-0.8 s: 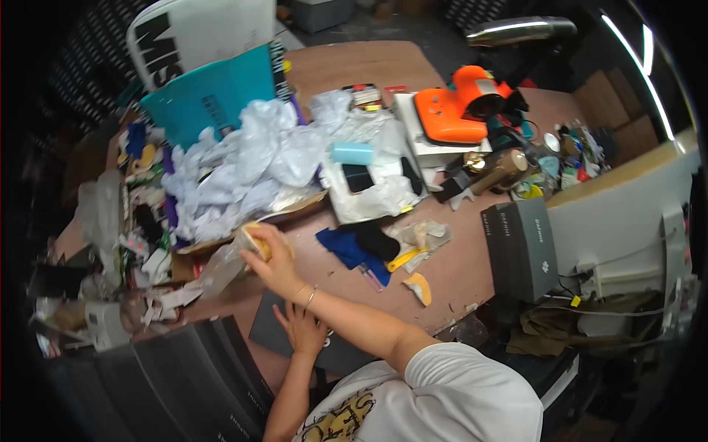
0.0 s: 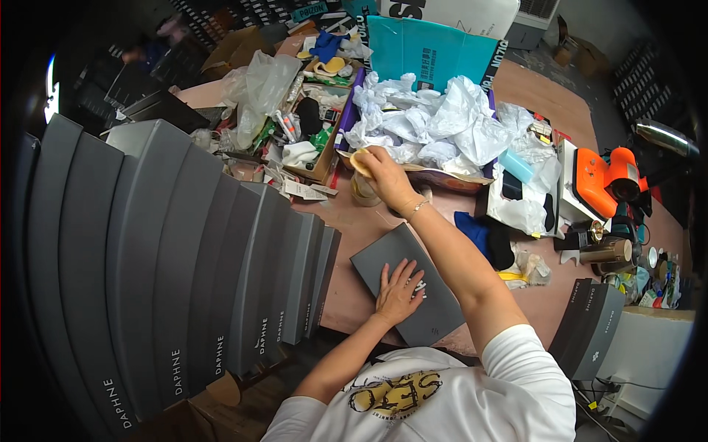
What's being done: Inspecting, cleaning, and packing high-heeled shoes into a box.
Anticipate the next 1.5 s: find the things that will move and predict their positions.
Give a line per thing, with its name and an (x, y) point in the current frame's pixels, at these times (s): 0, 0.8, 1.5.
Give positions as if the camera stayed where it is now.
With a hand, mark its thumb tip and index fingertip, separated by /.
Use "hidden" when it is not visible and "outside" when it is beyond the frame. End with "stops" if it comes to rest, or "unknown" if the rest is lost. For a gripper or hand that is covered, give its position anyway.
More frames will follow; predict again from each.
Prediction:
small round yellow sponge: (360, 164) (424, 332) hidden
left hand: (417, 289)/(418, 269) (400, 277)/(406, 262) (393, 285)/(397, 268)
right hand: (363, 173)/(357, 157) (426, 336)/(425, 332) (411, 326)/(412, 324)

